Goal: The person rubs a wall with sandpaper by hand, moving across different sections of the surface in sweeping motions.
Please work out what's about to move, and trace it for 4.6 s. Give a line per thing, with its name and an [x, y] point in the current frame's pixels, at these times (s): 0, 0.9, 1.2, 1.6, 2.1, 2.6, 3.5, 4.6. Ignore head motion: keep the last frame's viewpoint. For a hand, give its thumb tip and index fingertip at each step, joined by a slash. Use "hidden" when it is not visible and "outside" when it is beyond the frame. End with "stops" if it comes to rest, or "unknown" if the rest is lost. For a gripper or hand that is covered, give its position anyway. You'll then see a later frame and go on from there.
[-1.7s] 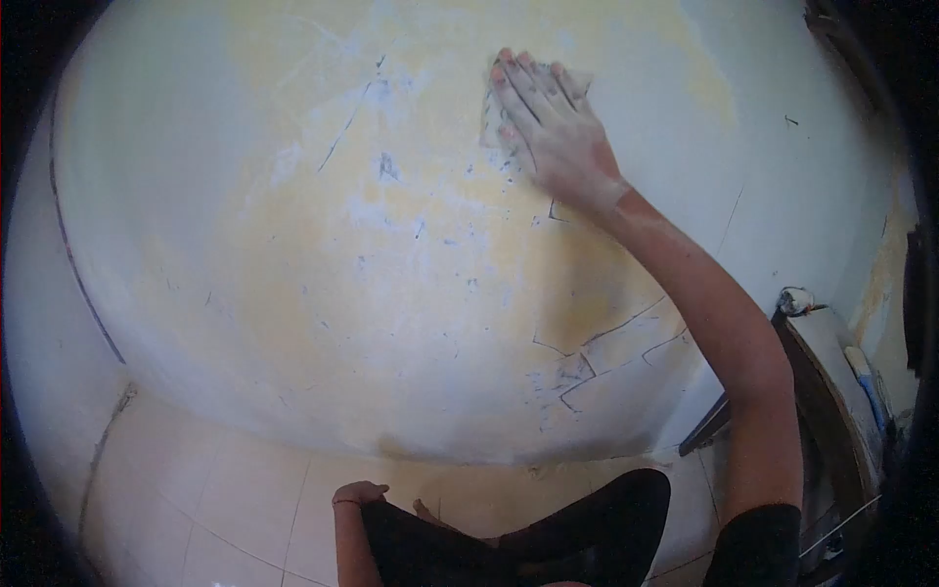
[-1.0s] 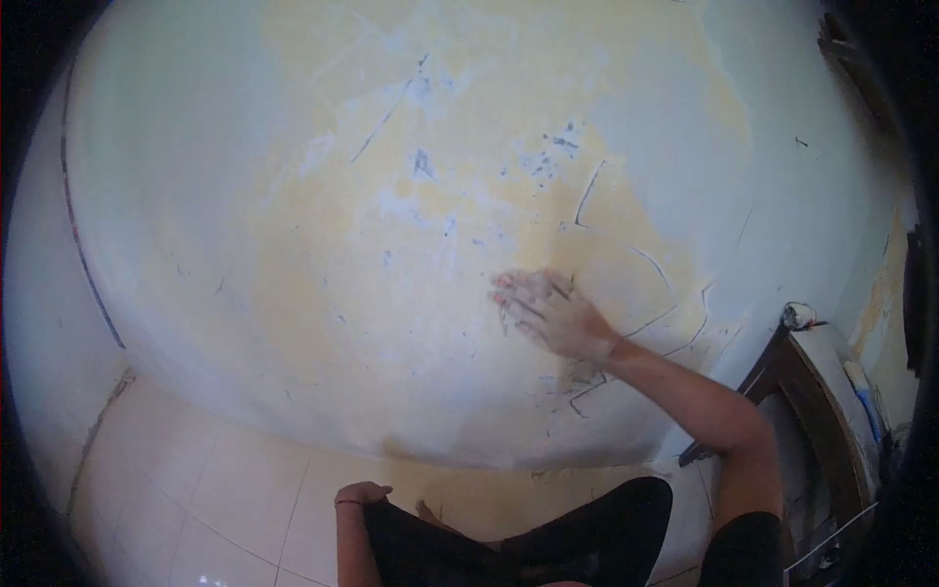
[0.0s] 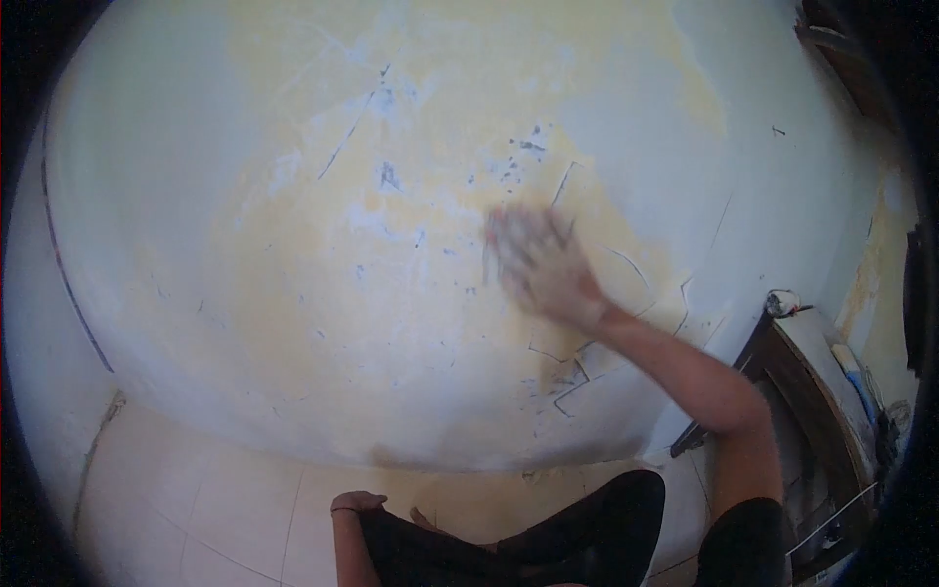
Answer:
piece of sandpaper: [511, 247] [521, 165] [525, 133] [514, 294] [506, 296] [499, 298] [524, 62] [518, 46]
right hand: [506, 275]/[491, 229] outside [523, 155]/[513, 101] [513, 311]/[493, 274] unknown

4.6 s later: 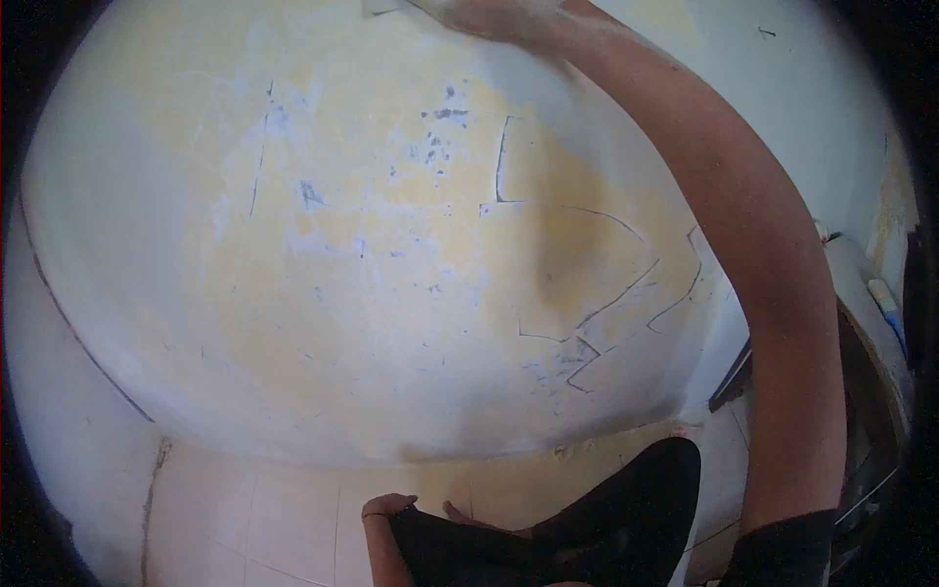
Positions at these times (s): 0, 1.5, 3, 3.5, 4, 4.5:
piece of sandpaper: [386, 6] [492, 214] [424, 134] [416, 93] [389, 36] [468, 320]
right hand: outside [474, 238]/[457, 177] [416, 153]/[394, 93] [412, 115]/[383, 57] [384, 52]/outside [473, 340]/[438, 312]

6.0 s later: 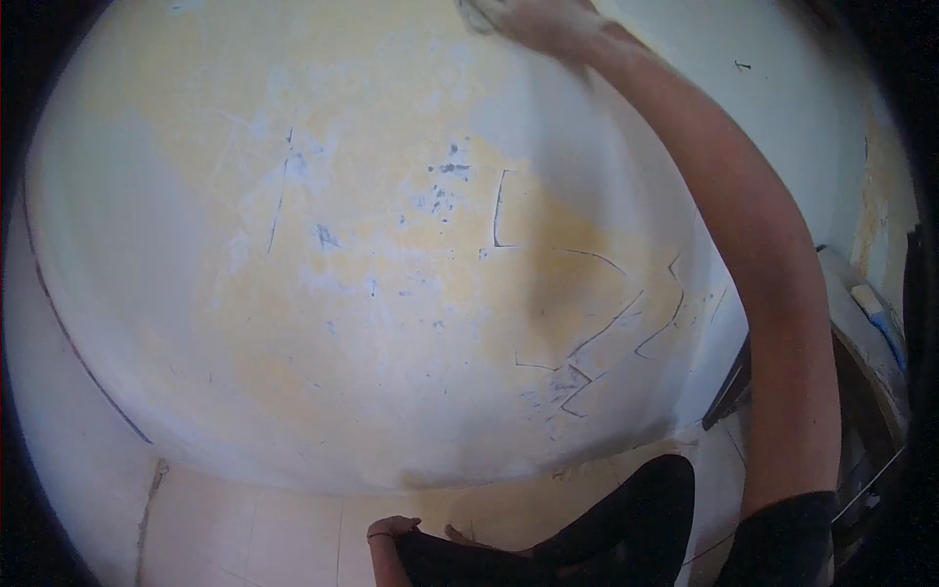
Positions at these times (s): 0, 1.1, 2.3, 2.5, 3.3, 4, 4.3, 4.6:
piece of sandpaper: [475, 15] [453, 24] [444, 79] [454, 269] [421, 51] [379, 148] [351, 84] [414, 355]
right hand: outside outside [436, 80]/[423, 23] [458, 286]/[431, 247] [420, 29]/outside [386, 170]/[355, 124] [344, 57]/[333, 9] [419, 369]/[388, 343]

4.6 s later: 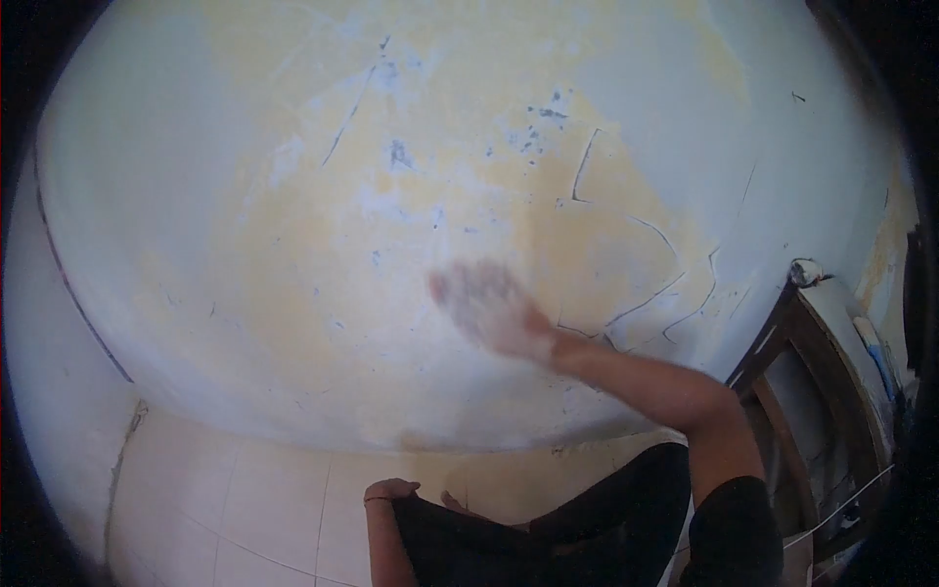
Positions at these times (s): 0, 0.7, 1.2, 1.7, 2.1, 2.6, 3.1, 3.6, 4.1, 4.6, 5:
piece of sandpaper: [464, 299] [430, 30] [447, 323] [401, 33] [468, 376] [471, 374] [473, 373] [477, 372] [481, 371] [485, 356] [489, 343]
right hand: [464, 316]/[440, 283] [423, 2]/outside [455, 332]/[418, 316] [394, 18]/outside [471, 373]/[437, 363] outside [481, 369]/[447, 363] outside [489, 370]/[456, 362] [472, 6]/outside [498, 364]/[464, 350]

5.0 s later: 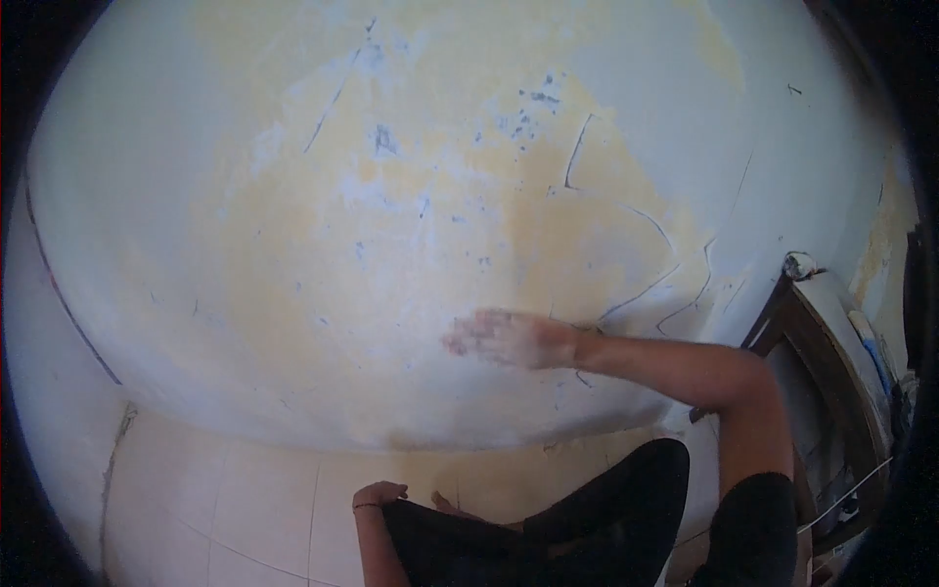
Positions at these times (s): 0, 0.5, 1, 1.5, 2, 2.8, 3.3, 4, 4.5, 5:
piece of sandpaper: [478, 338] [456, 12] [527, 205] [565, 149] [593, 25] [568, 224] [591, 113] outside [543, 378] [541, 379]
right hand: [489, 360]/[453, 346] outside [531, 227]/[493, 196] [560, 172]/[547, 122] [596, 43]/outside [576, 244]/[542, 221] [591, 130]/[578, 79] outside [540, 392]/[521, 368] [542, 400]/[524, 372]

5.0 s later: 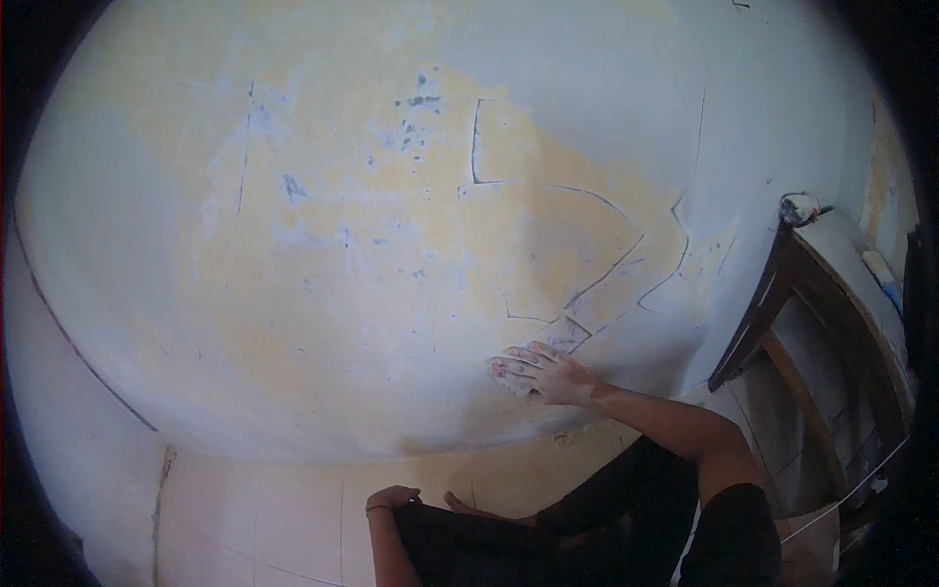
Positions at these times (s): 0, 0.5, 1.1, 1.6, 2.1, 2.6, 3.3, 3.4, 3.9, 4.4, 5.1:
piece of sandpaper: [518, 376] [527, 373] [494, 18] [491, 287] outside [477, 298] [459, 365] [452, 338] [381, 34] outside [377, 127]
right hand: [525, 397]/[497, 371] [528, 393]/[505, 373] [486, 32]/outside [496, 320]/[463, 280] outside [485, 312]/[446, 310] [468, 376]/[430, 375] [464, 351]/[426, 354] [396, 50]/[361, 5] [408, 5]/outside [400, 155]/[342, 130]

